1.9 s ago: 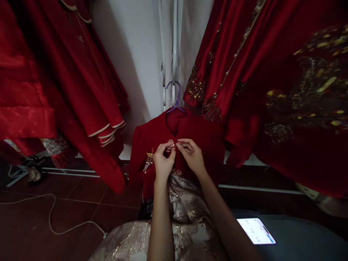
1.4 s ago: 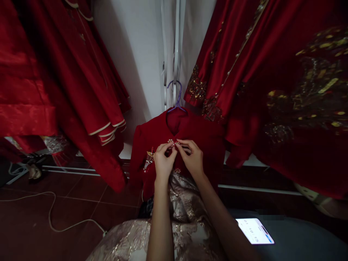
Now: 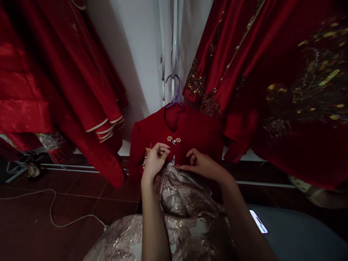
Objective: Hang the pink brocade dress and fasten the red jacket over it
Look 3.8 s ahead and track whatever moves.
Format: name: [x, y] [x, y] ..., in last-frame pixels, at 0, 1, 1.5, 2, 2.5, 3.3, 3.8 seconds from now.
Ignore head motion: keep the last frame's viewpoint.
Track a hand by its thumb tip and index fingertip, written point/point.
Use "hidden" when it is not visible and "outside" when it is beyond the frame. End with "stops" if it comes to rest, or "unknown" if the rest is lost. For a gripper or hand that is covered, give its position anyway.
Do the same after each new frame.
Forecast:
left hand: [170, 152]/[170, 149] [196, 166]/[196, 153] [186, 161]/[187, 150] [167, 153]/[168, 151] [162, 151]/[162, 149] [151, 152]/[147, 148] [153, 152]/[151, 147]
right hand: [184, 168]/[187, 159] [223, 144]/[218, 143] [200, 166]/[191, 160] [170, 163]/[170, 152] [169, 158]/[169, 153] stops

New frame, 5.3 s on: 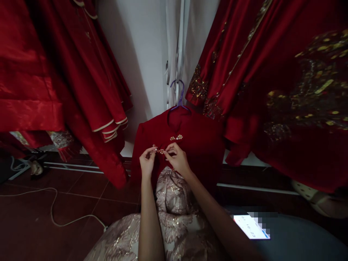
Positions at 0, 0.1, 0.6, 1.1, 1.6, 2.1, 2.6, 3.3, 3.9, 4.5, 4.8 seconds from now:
left hand: [156, 152]/[156, 149] [156, 152]/[156, 149] [159, 152]/[158, 148] [159, 153]/[158, 150] [152, 154]/[153, 150] [153, 168]/[155, 159] [154, 160]/[151, 156] [167, 172]/[166, 164] [165, 167]/[168, 165] stops
right hand: [165, 152]/[167, 151] [164, 151]/[166, 150] [165, 151]/[165, 151] [164, 150]/[164, 150] [170, 153]/[169, 152] [179, 165]/[177, 163] [175, 170]/[177, 167] [175, 166]/[177, 165] [173, 163]/[174, 162] [170, 165]/[170, 162] [172, 163]/[171, 160]

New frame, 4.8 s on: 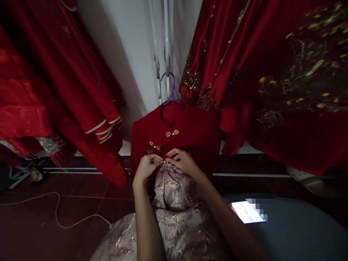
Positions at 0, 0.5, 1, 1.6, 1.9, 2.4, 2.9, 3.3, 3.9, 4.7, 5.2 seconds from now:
left hand: [162, 162]/[163, 161] [162, 166]/[164, 161] [163, 164]/[165, 161] [164, 163]/[165, 161] [165, 162]/[165, 161] [153, 148]/[155, 148] [154, 146]/[156, 146] [156, 148]/[157, 146] [171, 136]/[169, 133] [173, 133]/[173, 131] [171, 132]/[166, 131]
right hand: [169, 159]/[168, 156] [173, 160]/[172, 159] [169, 163]/[171, 161] [168, 163]/[170, 160] [168, 163]/[170, 161] [176, 169]/[175, 166] [175, 170]/[174, 167] [174, 171]/[173, 168] [178, 174]/[176, 171] [177, 175]/[175, 171] [174, 139]/[175, 135]

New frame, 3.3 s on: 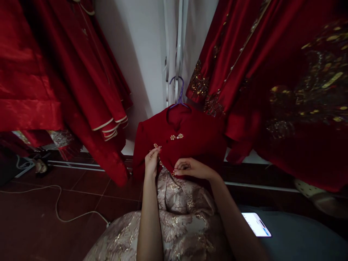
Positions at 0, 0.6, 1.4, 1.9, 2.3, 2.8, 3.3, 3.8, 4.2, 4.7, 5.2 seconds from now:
red jacket with gold clasps: [178, 141] [184, 140] [184, 139] [189, 140] [190, 125] [183, 127] [150, 167] stops
pink brocade dress: [179, 215] [179, 215] [179, 215] [179, 215] [179, 215] [179, 215] [185, 199] [188, 199] [184, 200] [187, 202] [187, 201]
purple clothes hanger: [179, 102] [179, 102] [179, 102] [179, 102] [179, 102] [179, 102] [179, 102] [179, 102] [179, 102] [179, 102] [179, 117]
left hand: [159, 150]/[160, 148] [176, 139]/[174, 136] [178, 136]/[178, 134] [176, 135]/[172, 134] [152, 130]/[150, 116] unknown
right hand: [177, 175]/[175, 172] [181, 178]/[179, 175] [179, 178]/[178, 175] [179, 142]/[180, 138] [190, 122]/[204, 121] [210, 125]/[217, 130] [227, 118]/[223, 121] [236, 126]/[229, 122] [231, 146]/[227, 144] [245, 138]/[240, 136] [243, 128]/[237, 127]

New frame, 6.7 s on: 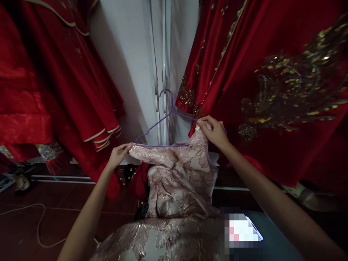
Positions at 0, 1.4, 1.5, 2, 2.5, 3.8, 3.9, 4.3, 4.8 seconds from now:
red jacket with gold clasps: [140, 181] [140, 181] [140, 181] [122, 164] [136, 166] [130, 162] stops
purple clothes hanger: [172, 123] [170, 123] [170, 123] [170, 124] [168, 124] [166, 123] stops
left hand: [131, 148]/[133, 146] [134, 143]/[137, 140] [138, 159]/[139, 155] [131, 135]/[133, 135] [156, 121]/[158, 116] [143, 129]/[147, 125] [142, 130]/[147, 125] [147, 122]/[146, 123] [147, 126]/[147, 124]
right hand: [199, 123]/[199, 123] [195, 126]/[194, 126] [195, 126]/[194, 126] [196, 126]/[195, 126] [194, 130]/[194, 129] [164, 136]/[161, 136] [164, 135]/[160, 136] [160, 132]/[157, 137] [156, 137]/[157, 143]

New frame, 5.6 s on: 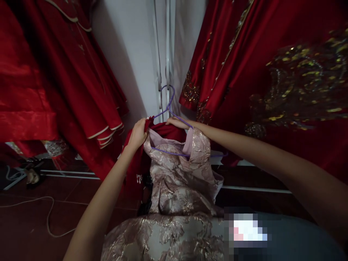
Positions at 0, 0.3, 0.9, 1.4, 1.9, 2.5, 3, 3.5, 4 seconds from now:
red jacket with gold clasps: [144, 149] [151, 137] [173, 132] [175, 133] [178, 134] [171, 147] stops
left hand: [145, 129]/[151, 122] [146, 129]/[151, 122] [149, 128]/[150, 125] [155, 133]/[155, 129] [144, 128]/[147, 127] [168, 155]/[169, 152] [165, 157]/[168, 152] [166, 156]/[170, 152] [172, 155]/[173, 153]
right hand: [167, 125]/[170, 128] [191, 125]/[189, 122] unknown

